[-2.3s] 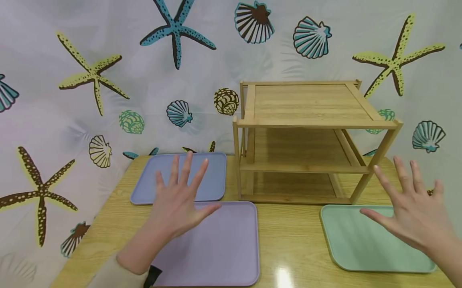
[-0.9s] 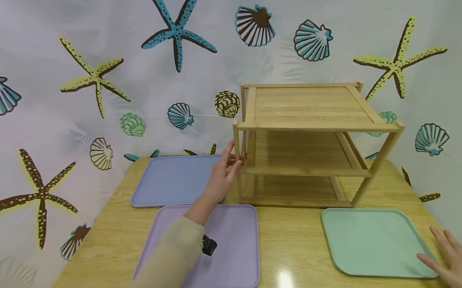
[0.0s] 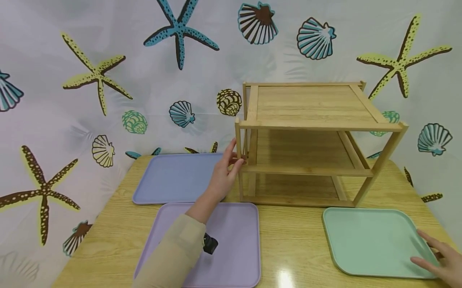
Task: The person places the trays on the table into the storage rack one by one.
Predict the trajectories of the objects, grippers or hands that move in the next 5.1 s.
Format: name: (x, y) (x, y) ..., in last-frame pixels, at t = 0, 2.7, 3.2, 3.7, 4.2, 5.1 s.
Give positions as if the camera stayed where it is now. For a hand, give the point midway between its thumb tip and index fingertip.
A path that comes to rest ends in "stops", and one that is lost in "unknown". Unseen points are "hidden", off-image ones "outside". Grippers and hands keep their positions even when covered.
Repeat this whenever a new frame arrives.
mint green tray: (376, 241) hidden hidden hidden (341, 125) (329, 118)

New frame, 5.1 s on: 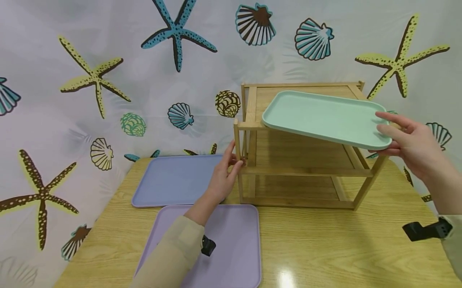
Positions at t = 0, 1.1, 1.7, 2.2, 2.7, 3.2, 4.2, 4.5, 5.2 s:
mint green tray: (328, 118) (324, 113) (315, 105) (308, 101) stops
left hand: (226, 150) (226, 150) (226, 150) (226, 150) (226, 150) (226, 150) (173, 218) (156, 223) (151, 233)
right hand: (350, 121) (351, 137) (338, 123) (330, 114) (364, 128) (355, 142) stops

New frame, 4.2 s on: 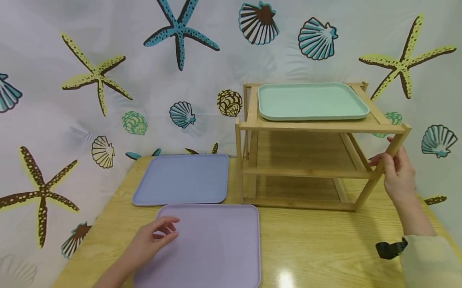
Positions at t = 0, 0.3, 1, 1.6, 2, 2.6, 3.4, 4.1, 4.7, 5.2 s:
lilac purple tray: (204, 245) (204, 245) (204, 244) (203, 244) (202, 243) (207, 245) (232, 236) (287, 216) (310, 203) (309, 186)
left hand: (173, 217) (157, 222) (151, 232) (151, 229) (151, 225) (152, 225) (169, 219) (212, 202) (234, 189) (239, 179)

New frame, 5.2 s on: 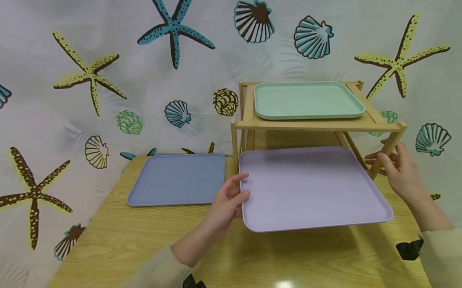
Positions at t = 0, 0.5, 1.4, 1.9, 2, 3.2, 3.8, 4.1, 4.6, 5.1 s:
lilac purple tray: (305, 186) (303, 171) (303, 166) (304, 158) (303, 155) (297, 147) stops
light blue tray: (180, 178) (180, 178) (180, 178) (180, 178) (180, 178) (180, 178) (180, 178) (179, 180) (179, 181) (181, 189)
left hand: (235, 179) (233, 169) (241, 186) (243, 175) (244, 172) (234, 169) (149, 177) (137, 183) (141, 190) (140, 200)

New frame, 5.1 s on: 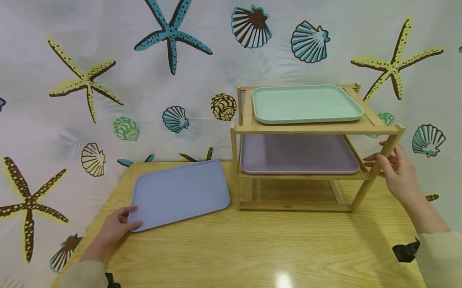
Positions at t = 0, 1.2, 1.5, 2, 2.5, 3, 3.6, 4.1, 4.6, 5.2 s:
light blue tray: (180, 194) (167, 209) (157, 223) (162, 241) (198, 253) (259, 262) (295, 248) (305, 229) (301, 215) (298, 207)
left hand: (138, 207) (121, 217) (107, 230) (104, 245) (134, 245) (186, 249) (227, 240) (241, 228) (243, 216) (248, 219)

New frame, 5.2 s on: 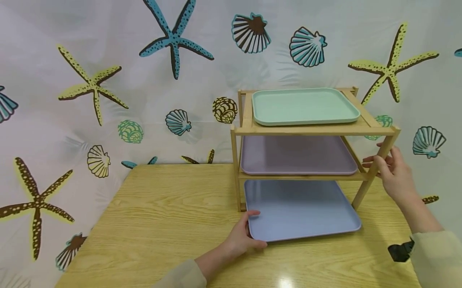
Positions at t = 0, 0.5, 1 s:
light blue tray: (297, 207) (298, 201) (297, 193)
left hand: (248, 219) (248, 220) (246, 210)

